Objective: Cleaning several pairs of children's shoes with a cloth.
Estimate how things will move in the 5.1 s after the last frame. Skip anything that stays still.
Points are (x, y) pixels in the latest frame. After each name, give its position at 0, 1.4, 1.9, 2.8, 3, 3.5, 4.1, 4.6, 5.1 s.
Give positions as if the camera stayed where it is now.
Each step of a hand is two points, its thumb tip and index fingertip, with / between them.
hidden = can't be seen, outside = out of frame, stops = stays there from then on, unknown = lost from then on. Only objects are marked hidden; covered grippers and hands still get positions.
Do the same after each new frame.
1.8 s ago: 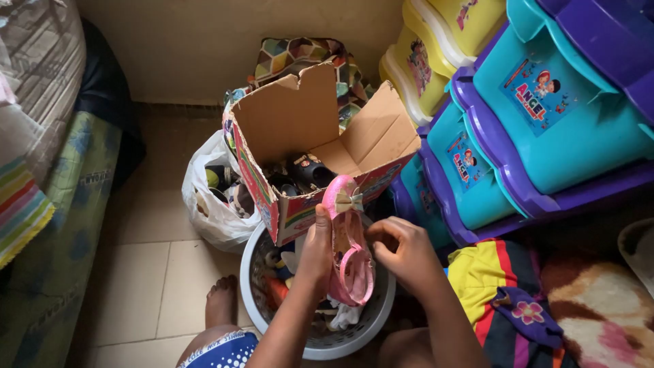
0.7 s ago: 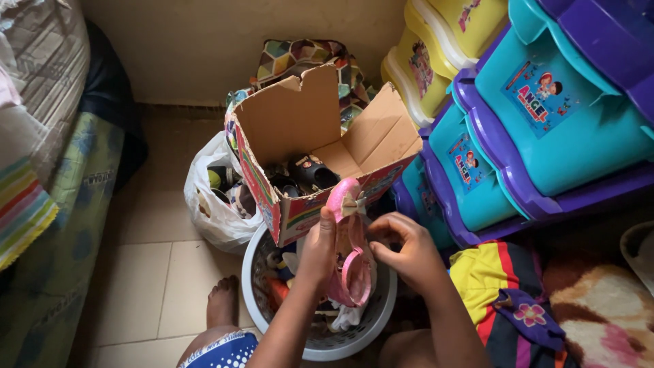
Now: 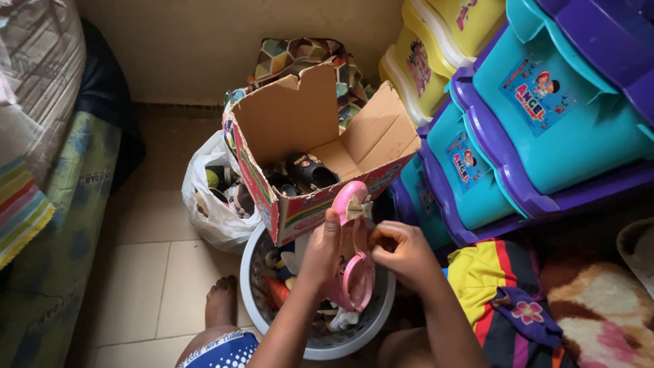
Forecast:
pink child's shoe with bow: (353, 246) (350, 244) (355, 250) (350, 245) (348, 244) (341, 237) stops
left hand: (328, 215)/(359, 219) (327, 213)/(355, 219) (335, 217)/(361, 223) (325, 212)/(356, 224) (313, 209)/(353, 217) (325, 213)/(346, 204) (328, 210)/(346, 213) (334, 213)/(346, 216) (333, 213)/(342, 223)
right hand: (375, 250)/(377, 244) (371, 250)/(370, 244) (375, 254)/(375, 252) (380, 238)/(384, 238) (392, 224)/(387, 239) (346, 275)/(347, 262) (371, 280)/(370, 277) (351, 277)/(347, 254) (351, 272)/(348, 257)

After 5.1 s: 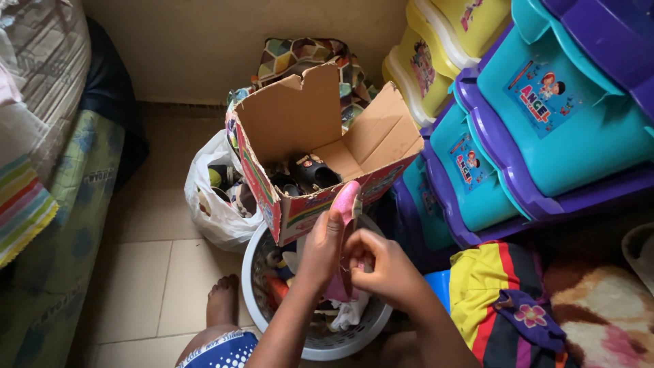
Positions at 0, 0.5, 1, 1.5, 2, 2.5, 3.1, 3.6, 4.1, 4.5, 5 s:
pink child's shoe with bow: (343, 240) (343, 239) (349, 246) (341, 248) (340, 238) (339, 235) (369, 196) (317, 152) (307, 183) (306, 173) (306, 173)
left hand: (334, 213)/(344, 223) (334, 213)/(344, 224) (345, 219)/(351, 222) (337, 212)/(344, 226) (339, 214)/(336, 230) (315, 207)/(338, 203) (335, 220)/(353, 206) (347, 213)/(346, 219) (346, 217)/(340, 227) (349, 226)/(340, 232) (334, 237)/(328, 241)
right hand: (352, 272)/(349, 257) (350, 271)/(346, 253) (358, 286)/(353, 278) (346, 275)/(348, 263) (342, 279)/(348, 271) (350, 261)/(354, 240) (360, 251)/(381, 204) (322, 180)/(323, 149) (312, 183)/(308, 163) (377, 238)/(374, 229) (329, 317)/(317, 304)

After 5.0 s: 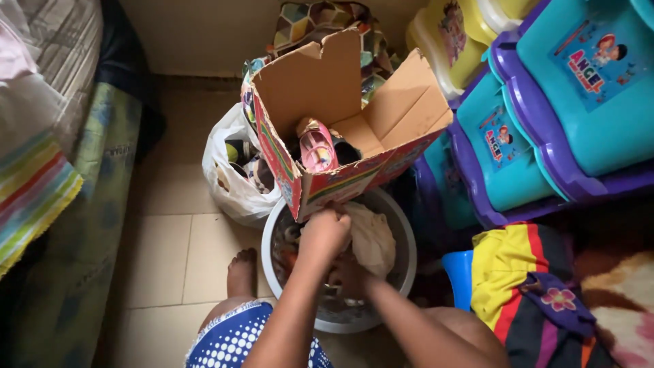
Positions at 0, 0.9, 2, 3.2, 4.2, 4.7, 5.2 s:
black sandal with orange strap: hidden (369, 211) (350, 206) hidden (378, 205) (325, 195) (336, 197)
white cloth: (372, 241) (372, 241) (396, 265) (389, 225) (400, 218) (368, 258) (379, 262)
left hand: (345, 216)/(339, 220) (376, 200)/(378, 215) (325, 189)/(347, 181) (350, 203)/(363, 200) (373, 217)/(371, 187) (330, 216)/(303, 168) (338, 217)/(317, 168)
right hand: (339, 295)/(328, 281) (409, 203)/(408, 182) (383, 216)/(397, 199) (357, 211)/(372, 174) (404, 183)/(399, 172) (353, 228)/(350, 208) (373, 211)/(358, 206)

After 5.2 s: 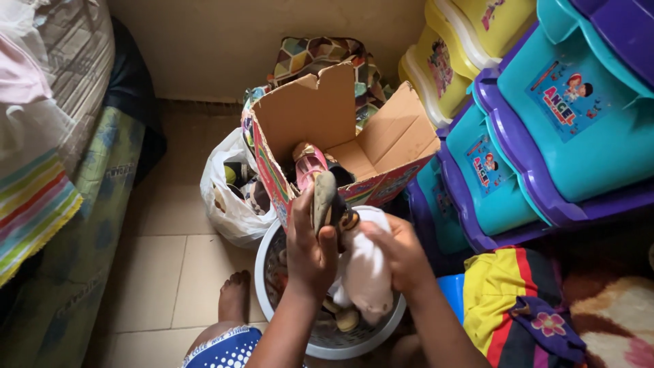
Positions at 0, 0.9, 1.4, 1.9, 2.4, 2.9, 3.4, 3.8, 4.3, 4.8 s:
black sandal with orange strap: (330, 212) (309, 207) (338, 209) (355, 217) (320, 213) (338, 217) (324, 211) (337, 214) (312, 210) (311, 207)
white cloth: (366, 266) (356, 277) (347, 284) (362, 289) (353, 284) (350, 305) (332, 284) (355, 295) (385, 267) (338, 280)
left hand: (331, 229)/(313, 185) (285, 217)/(289, 185) (318, 205)/(333, 193) (362, 230)/(345, 200) (294, 208)/(314, 195) (320, 221)/(333, 190) (312, 211)/(312, 188) (335, 231)/(329, 195) (279, 208)/(300, 183) (278, 205)/(303, 192)
right hand: (365, 227)/(351, 222) (356, 267)/(336, 236) (346, 287)/(334, 263) (360, 286)/(346, 261) (361, 287)/(334, 250) (351, 289)/(341, 263) (329, 273)/(324, 244) (350, 287)/(331, 260) (357, 285)/(336, 256) (348, 278)/(329, 231)

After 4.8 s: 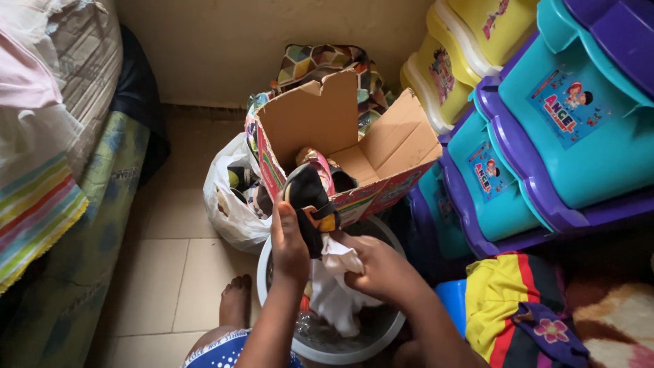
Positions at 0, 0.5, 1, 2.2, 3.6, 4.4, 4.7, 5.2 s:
black sandal with orange strap: (312, 210) (324, 215) (338, 216) (362, 231) (316, 207) (335, 221) (344, 228) (336, 224)
white cloth: (338, 282) (353, 301) (353, 278) (355, 302) (390, 273) (356, 304) (358, 307) (344, 304)
left hand: (279, 207)/(304, 195) (293, 212)/(314, 194) (308, 206)/(333, 211) (350, 212)/(355, 218) (278, 204)/(295, 185) (312, 213)/(328, 195) (328, 223)/(337, 209) (317, 213)/(324, 197)
right hand: (349, 280)/(330, 234) (346, 292)/(334, 267) (345, 262)/(351, 244) (363, 242)/(370, 243) (381, 279)/(356, 249) (348, 301)/(341, 273) (347, 303)/(340, 284) (344, 301)/(334, 281)

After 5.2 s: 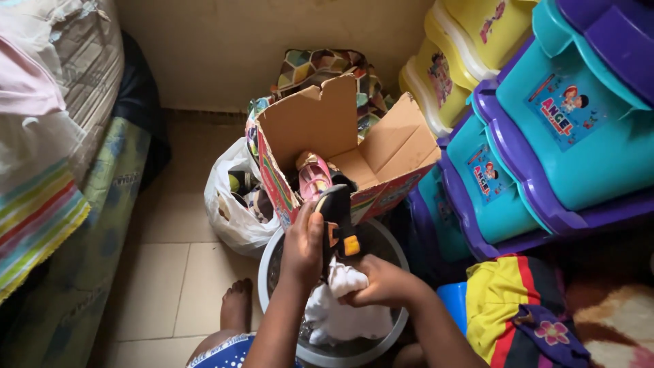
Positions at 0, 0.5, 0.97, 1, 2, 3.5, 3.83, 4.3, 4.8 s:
black sandal with orange strap: (337, 225) (345, 225) (343, 236) (345, 236) (367, 255) (374, 205) (351, 149) (355, 173) (346, 178)
white cloth: (345, 304) (353, 300) (393, 273) (394, 262) (385, 244) (337, 284) stops
left hand: (318, 214)/(325, 198) (330, 218)/(335, 207) (337, 219)/(344, 212) (333, 219)/(344, 214) (352, 229)/(362, 222) (343, 227)/(358, 198) (343, 221)/(375, 219) (346, 220)/(366, 216) (352, 222)/(352, 216)
right hand: (345, 301)/(335, 282) (357, 292)/(349, 272) (417, 265)/(395, 235) (430, 248)/(404, 218) (367, 217)/(377, 199) (394, 221)/(389, 210) (387, 161)/(388, 161) (374, 148)/(376, 144) (364, 149)/(365, 140)

